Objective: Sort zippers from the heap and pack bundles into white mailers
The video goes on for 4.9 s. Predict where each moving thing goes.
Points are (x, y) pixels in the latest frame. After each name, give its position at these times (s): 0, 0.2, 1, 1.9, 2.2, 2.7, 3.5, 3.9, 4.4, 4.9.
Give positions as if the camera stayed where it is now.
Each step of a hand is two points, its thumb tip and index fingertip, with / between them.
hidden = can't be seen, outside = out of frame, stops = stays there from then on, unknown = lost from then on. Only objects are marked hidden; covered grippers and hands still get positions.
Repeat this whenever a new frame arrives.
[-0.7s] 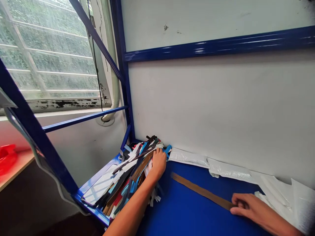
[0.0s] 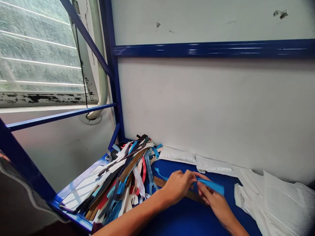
turquoise zipper: (201, 183) (190, 177) (205, 170) (212, 184) (210, 185) (192, 169) (181, 169) (192, 168) (187, 176) (187, 177)
grey-blue zipper: (149, 172) (149, 172) (149, 172) (149, 172) (149, 172) (149, 172) (149, 172) (149, 172) (149, 172) (152, 180)
left hand: (192, 177)/(193, 176) (195, 182)/(191, 187) (190, 170)/(187, 184) (197, 185)/(191, 196) (194, 183)/(189, 194) (178, 161)/(176, 171) (193, 176)/(190, 183) (165, 149)/(162, 157) (155, 154)/(156, 154) (147, 182)/(150, 173)
right hand: (198, 181)/(192, 180) (221, 169)/(216, 170) (214, 169)/(209, 177) (196, 189)/(199, 197) (193, 192)/(195, 200) (212, 176)/(212, 184) (196, 181)/(198, 189) (222, 184)/(226, 194) (207, 187)/(211, 197) (199, 193)/(201, 203)

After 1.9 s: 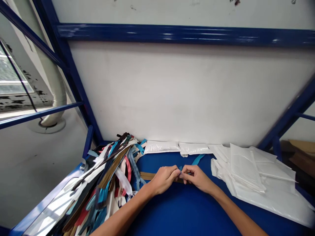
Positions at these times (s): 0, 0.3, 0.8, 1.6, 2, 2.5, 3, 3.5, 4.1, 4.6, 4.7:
turquoise zipper: (192, 165) (191, 166) (175, 156) (165, 158) (175, 155) (172, 163) stops
grey-blue zipper: (134, 168) (134, 168) (134, 168) (134, 168) (134, 168) (134, 168) (136, 177) (163, 157) (154, 172) (157, 166) (155, 165)
left hand: (180, 169)/(176, 179) (178, 168)/(174, 178) (162, 152)/(162, 161) (175, 163)/(174, 169) (148, 143)/(146, 151) (139, 150)/(141, 150) (134, 179)/(136, 170) (162, 162)/(160, 165) (175, 170)/(165, 184) (180, 171)/(185, 169) (175, 165)/(182, 166)
right hand: (179, 173)/(183, 179) (177, 176)/(180, 182) (192, 157)/(193, 164) (179, 166)/(182, 172) (200, 162)/(204, 169) (189, 168)/(193, 175) (182, 175)/(185, 182) (180, 168)/(176, 173) (179, 171)/(176, 175) (175, 175)/(178, 183) (176, 171)/(177, 178)

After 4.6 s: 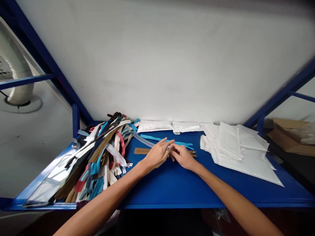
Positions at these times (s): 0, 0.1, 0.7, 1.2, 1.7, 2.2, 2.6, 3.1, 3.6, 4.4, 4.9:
grey-blue zipper: (148, 142) (145, 142) (175, 138) (165, 128) (161, 140) (149, 137) stops
cream zipper: hidden hidden hidden hidden hidden hidden (144, 155) (179, 181) (196, 169) (172, 146) (164, 128)
left hand: (172, 146)/(177, 144) (167, 142)/(174, 142) (164, 136)/(163, 126) (141, 120)/(144, 119) (132, 134)/(131, 136) (136, 130)/(138, 132) (173, 147)/(173, 147) (176, 146)/(174, 141) (172, 139)/(170, 137) (176, 146)/(175, 141) (140, 121)/(142, 124)
right hand: (167, 150)/(169, 156) (168, 146)/(169, 152) (183, 134)/(183, 137) (188, 132)/(188, 135) (183, 141)/(191, 149) (174, 147)/(175, 152) (163, 158)/(163, 157) (175, 146)/(177, 161) (175, 143)/(173, 144) (172, 149)/(173, 153) (188, 133)/(190, 137)

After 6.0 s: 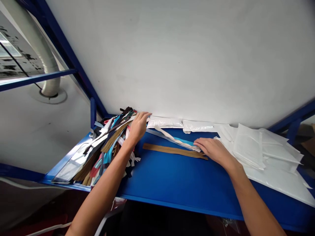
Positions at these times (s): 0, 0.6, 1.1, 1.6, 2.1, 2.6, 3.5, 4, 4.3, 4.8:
tan brown zipper: (174, 151) (174, 151) (174, 151) (174, 151) (174, 151) (174, 151) (174, 151) (174, 151) (174, 151) (171, 158)
turquoise zipper: (181, 140) (181, 140) (181, 140) hidden hidden hidden hidden hidden hidden (177, 148)
grey-blue zipper: (160, 134) (160, 134) hidden hidden hidden hidden hidden hidden hidden (148, 143)
cream zipper: (173, 140) (174, 139) (174, 139) (174, 139) (174, 139) (174, 139) (174, 139) (174, 139) (174, 139) (167, 150)
turquoise zipper: hidden hidden (150, 141) (157, 145) (171, 144) (173, 139) (163, 137) (178, 144) (174, 143) (170, 152)
filled white mailer: (165, 123) (165, 123) (169, 128) (167, 128) (167, 128) (167, 128) (167, 128) (168, 129) (168, 129) (168, 122)
left hand: (146, 120)/(152, 116) (145, 123)/(145, 125) (180, 140)/(181, 137) (183, 142)/(186, 141) (158, 122)/(163, 124) (166, 129)/(172, 132) (173, 136)/(177, 131) (160, 134)/(160, 125) (158, 136)/(158, 129) (157, 122)/(160, 119)
right hand: (195, 143)/(196, 148) (184, 148)/(184, 153) (180, 145)/(175, 152) (183, 141)/(180, 145) (187, 139)/(189, 144) (184, 143)/(183, 147) (181, 146)/(179, 149) (207, 147)/(204, 151) (185, 145)/(182, 136) (180, 152)/(174, 147)

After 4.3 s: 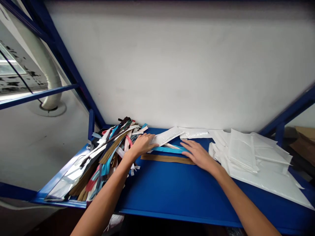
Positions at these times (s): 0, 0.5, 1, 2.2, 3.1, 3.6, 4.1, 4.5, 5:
turquoise zipper: hidden (171, 152) (180, 151) stops
cream zipper: (172, 146) (165, 157) (173, 157) stops
turquoise zipper: (172, 151) (168, 160) (174, 161) stops
filled white mailer: (165, 137) (165, 130) (162, 132) (161, 138) (165, 132) stops
white zipper: hidden hidden hidden (172, 153) (167, 149) (183, 139) (178, 142) (189, 143) (188, 146)
left hand: (157, 144)/(156, 137) (154, 130)/(157, 128) (138, 130)/(138, 132) (174, 143)/(175, 138) (159, 133)/(162, 132) (173, 151)/(173, 147) (173, 142)/(173, 144) (179, 146)/(180, 150) (178, 147)/(182, 147)
right hand: (183, 152)/(179, 143) (179, 159)/(172, 154) (176, 160)/(170, 150) (178, 152)/(177, 158) (185, 145)/(181, 146) (202, 132)/(200, 136) (186, 143)/(183, 142) (177, 149)/(178, 151) (175, 150)/(173, 153)

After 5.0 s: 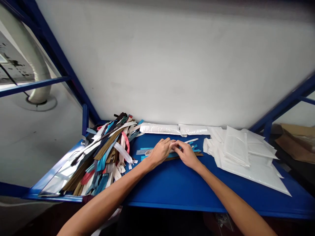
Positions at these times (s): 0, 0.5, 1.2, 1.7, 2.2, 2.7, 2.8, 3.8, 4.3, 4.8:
white zipper: (183, 142) (186, 136) (180, 144) (173, 127) (160, 142) (158, 145) (161, 146) (172, 153) stops
pale lavender zipper: (124, 153) (124, 153) (124, 153) (124, 153) (124, 153) hidden hidden (146, 187) (138, 179) (141, 187)
dark maroon zipper: hidden hidden hidden hidden hidden hidden hidden (154, 178) (147, 171) (148, 174)
left hand: (173, 143)/(177, 143) (170, 141)/(169, 130) (175, 146)/(178, 145) (149, 121)/(153, 127) (175, 150)/(178, 144) (127, 137)/(135, 138) (131, 140)/(136, 140) (174, 209)/(178, 205) (170, 183)/(174, 183) (175, 200)/(172, 196)
right hand: (171, 146)/(169, 149) (185, 138)/(185, 140) (170, 149)/(170, 153) (194, 128)/(194, 130) (171, 151)/(172, 153) (186, 145)/(187, 150) (189, 146)/(190, 150) (182, 200)/(175, 196) (177, 184)/(170, 184) (174, 189)/(175, 199)

